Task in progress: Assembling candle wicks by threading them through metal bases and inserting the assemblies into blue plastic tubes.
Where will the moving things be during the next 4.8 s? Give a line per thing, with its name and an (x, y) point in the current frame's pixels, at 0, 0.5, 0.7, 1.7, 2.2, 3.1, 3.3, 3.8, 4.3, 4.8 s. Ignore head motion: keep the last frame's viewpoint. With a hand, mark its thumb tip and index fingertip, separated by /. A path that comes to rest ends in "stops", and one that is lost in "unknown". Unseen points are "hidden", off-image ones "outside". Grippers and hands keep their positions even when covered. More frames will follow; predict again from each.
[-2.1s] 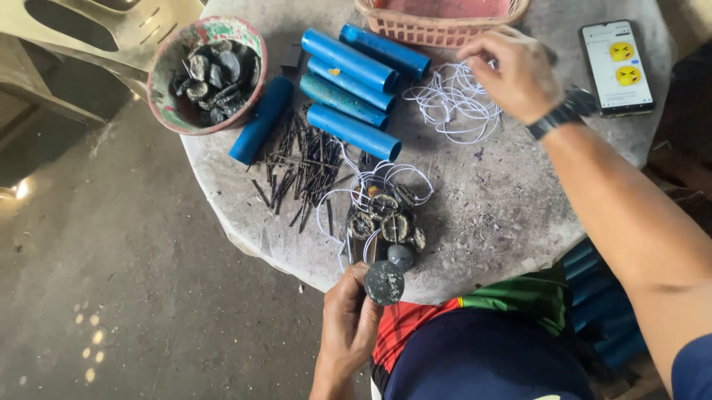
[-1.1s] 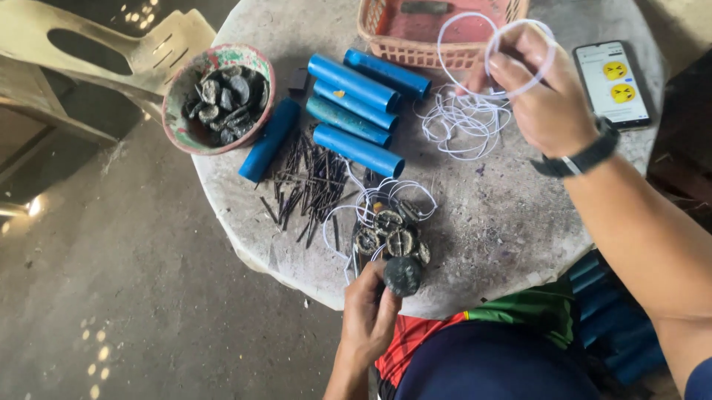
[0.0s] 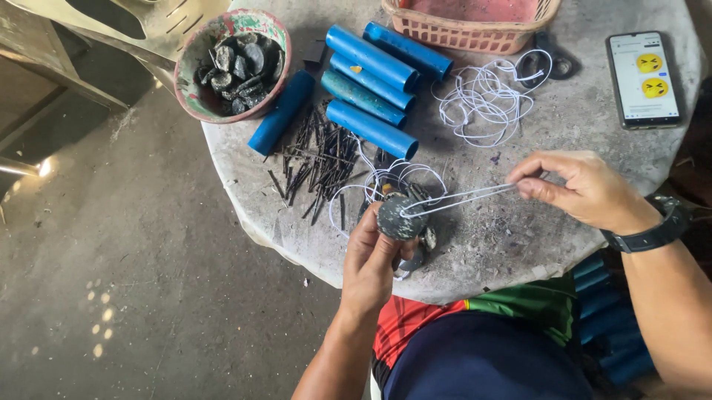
round black disc base: (400, 217) (386, 221) (410, 225) (456, 200) (528, 200) (588, 196) (581, 200) (496, 221) (538, 212) (545, 210)
white wick loop: (462, 198) (475, 185) (474, 203) (486, 207) (555, 208) (591, 208) (585, 212) (505, 228) (546, 221) (552, 220)
black-handled hook tool: (398, 258) (392, 275) (404, 282) (449, 229) hidden hidden hidden (355, 208) (310, 201) (276, 195)
thin dark metal pin: hidden hidden hidden hidden hidden hidden (256, 166) (351, 163) hidden hidden
left hand: (396, 227)/(405, 225) (380, 231)/(392, 234) (403, 232)/(408, 241) (445, 233)/(464, 220) (383, 262)/(415, 234) (279, 173)/(280, 178) (277, 166)/(278, 170) (356, 192)/(351, 159) (247, 165)/(249, 162) (270, 161)/(273, 159)
right hand: (522, 189)/(510, 184) (570, 156)/(554, 162) (597, 134)/(587, 151) (471, 204)/(472, 196) (542, 205)/(545, 200) (598, 201)/(593, 186) (598, 204)/(603, 194) (512, 220)/(508, 214) (553, 213)/(557, 215) (560, 210)/(564, 209)

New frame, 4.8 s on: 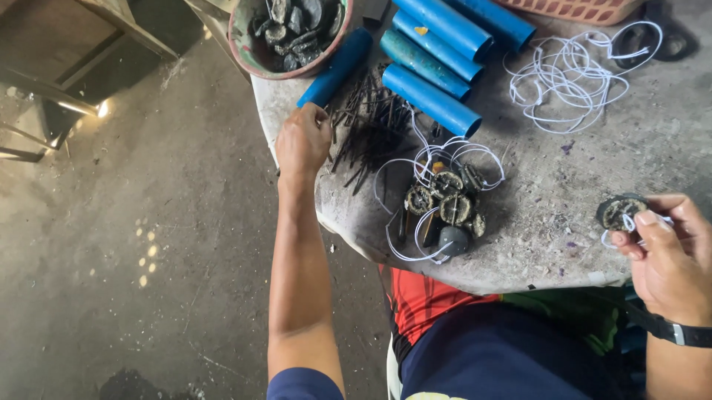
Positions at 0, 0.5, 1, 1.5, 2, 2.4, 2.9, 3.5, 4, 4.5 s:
round black disc base: (622, 212) (616, 208) (634, 213) (630, 210) (626, 214) (604, 217) (586, 210) (578, 211) (568, 217) (577, 218)
white wick loop: (629, 224) (623, 220) (641, 225) (636, 222) (632, 225) (613, 226) (603, 220) (616, 225) (617, 225) (620, 230)
black-handled hook tool: (325, 160) (297, 152) (285, 144) (274, 152) (295, 146) hidden hidden hidden (536, 215) (539, 211)
thin dark metal pin: hidden hidden hidden hidden hidden (364, 113) (502, 199) (571, 210) (573, 204) (571, 216)
left hand: (321, 123)/(323, 121) (349, 113)/(339, 108) (333, 97)/(333, 99) (313, 104)/(313, 108) (330, 112)/(334, 111) (391, 119)/(387, 121) (544, 209)/(550, 188) (573, 217)/(569, 211) (560, 208)/(571, 189) (568, 215)/(560, 205)
right hand: (642, 215)/(646, 214) (637, 213)/(640, 212) (656, 215)/(659, 218) (653, 213)/(657, 216) (647, 217)/(646, 216) (623, 219)/(622, 215) (598, 215)/(594, 194) (587, 222)/(578, 191) (596, 223)/(575, 197) (601, 230)/(577, 201)

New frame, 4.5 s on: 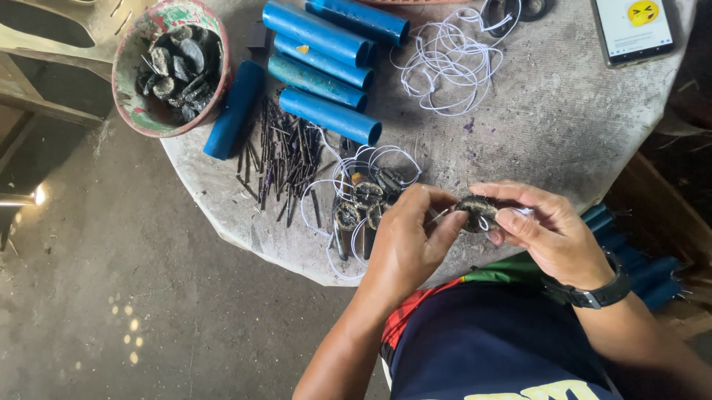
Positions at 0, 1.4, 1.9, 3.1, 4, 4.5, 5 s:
round black disc base: (476, 211) hidden (434, 187) stops
white wick loop: (516, 212) (345, 182) (384, 208) stops
black-handled hook tool: (436, 218) hidden hidden (507, 234) (464, 263) (463, 267) (502, 338)
left hand: (460, 215)/(454, 205) (391, 202)/(384, 191) (376, 308)/(389, 267) (496, 238)/(506, 220) (478, 253)/(471, 231) (482, 259)/(470, 237) (536, 341)/(519, 311)
right hand: (501, 216)/(478, 191) (527, 195)/(514, 171) (499, 226)/(490, 204) (523, 235)/(521, 231) (496, 263)/(490, 243) (491, 261)/(494, 259) (618, 318)/(591, 271)

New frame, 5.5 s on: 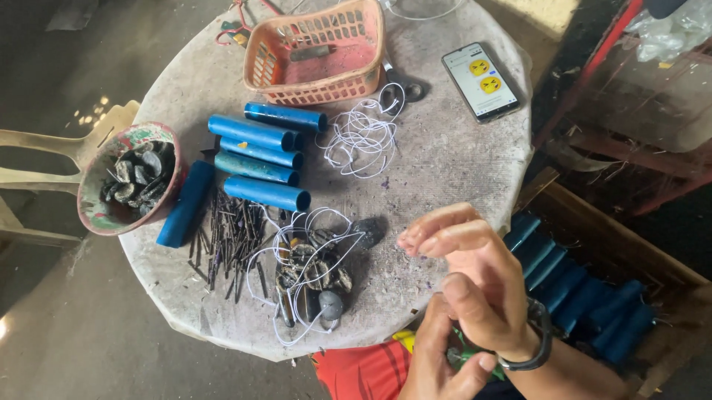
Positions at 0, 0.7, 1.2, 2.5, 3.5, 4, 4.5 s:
black-handled hook tool: (458, 353) (408, 307) (350, 45) (494, 226) hidden hidden hidden
bunch of white wicks: (362, 140) (362, 140) (362, 140) (362, 140) (362, 140) (352, 151) hidden
left hand: (488, 357)/(481, 312) (430, 302)/(411, 264) (421, 307)/(401, 280) (427, 324)/(409, 295) (228, 293)/(180, 269) (239, 285)/(192, 266) (246, 276)/(204, 260)
right hand: (453, 281)/(428, 255) (416, 319)/(419, 319) (372, 28)/(378, 27) (498, 238)/(506, 204) (329, 165)/(331, 102) (353, 142)/(354, 139) unknown

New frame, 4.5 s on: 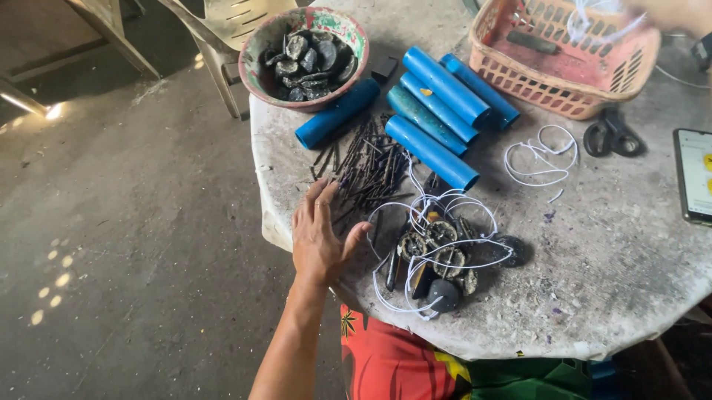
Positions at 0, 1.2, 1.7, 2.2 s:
left hand: (370, 225)/(337, 185) (360, 230)/(339, 208) (356, 224)/(338, 208) (346, 215)/(334, 202)

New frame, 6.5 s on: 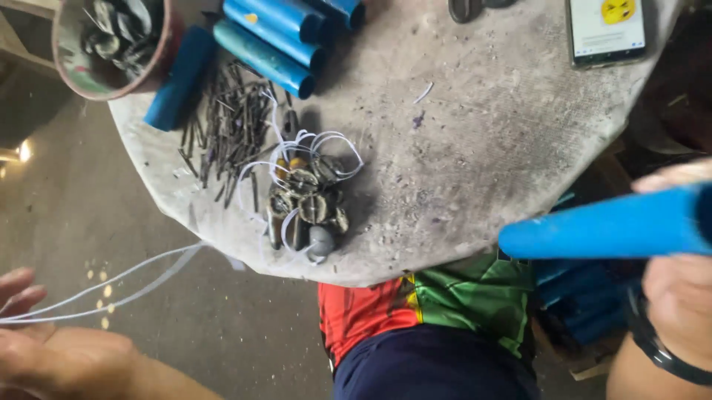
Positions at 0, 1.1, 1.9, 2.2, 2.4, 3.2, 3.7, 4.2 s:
white wick loop: (106, 289) hidden (393, 271) (447, 246) (439, 282) (438, 255) hidden hidden
blue plastic tube: (610, 226) (423, 265) stops
right hand: (669, 256)/(659, 211) (615, 223)/(591, 96) (469, 233)/(484, 219) (500, 198)/(521, 178) (487, 194)/(510, 208) (475, 230)/(477, 181) (496, 217)/(565, 244) (492, 207)/(505, 197)

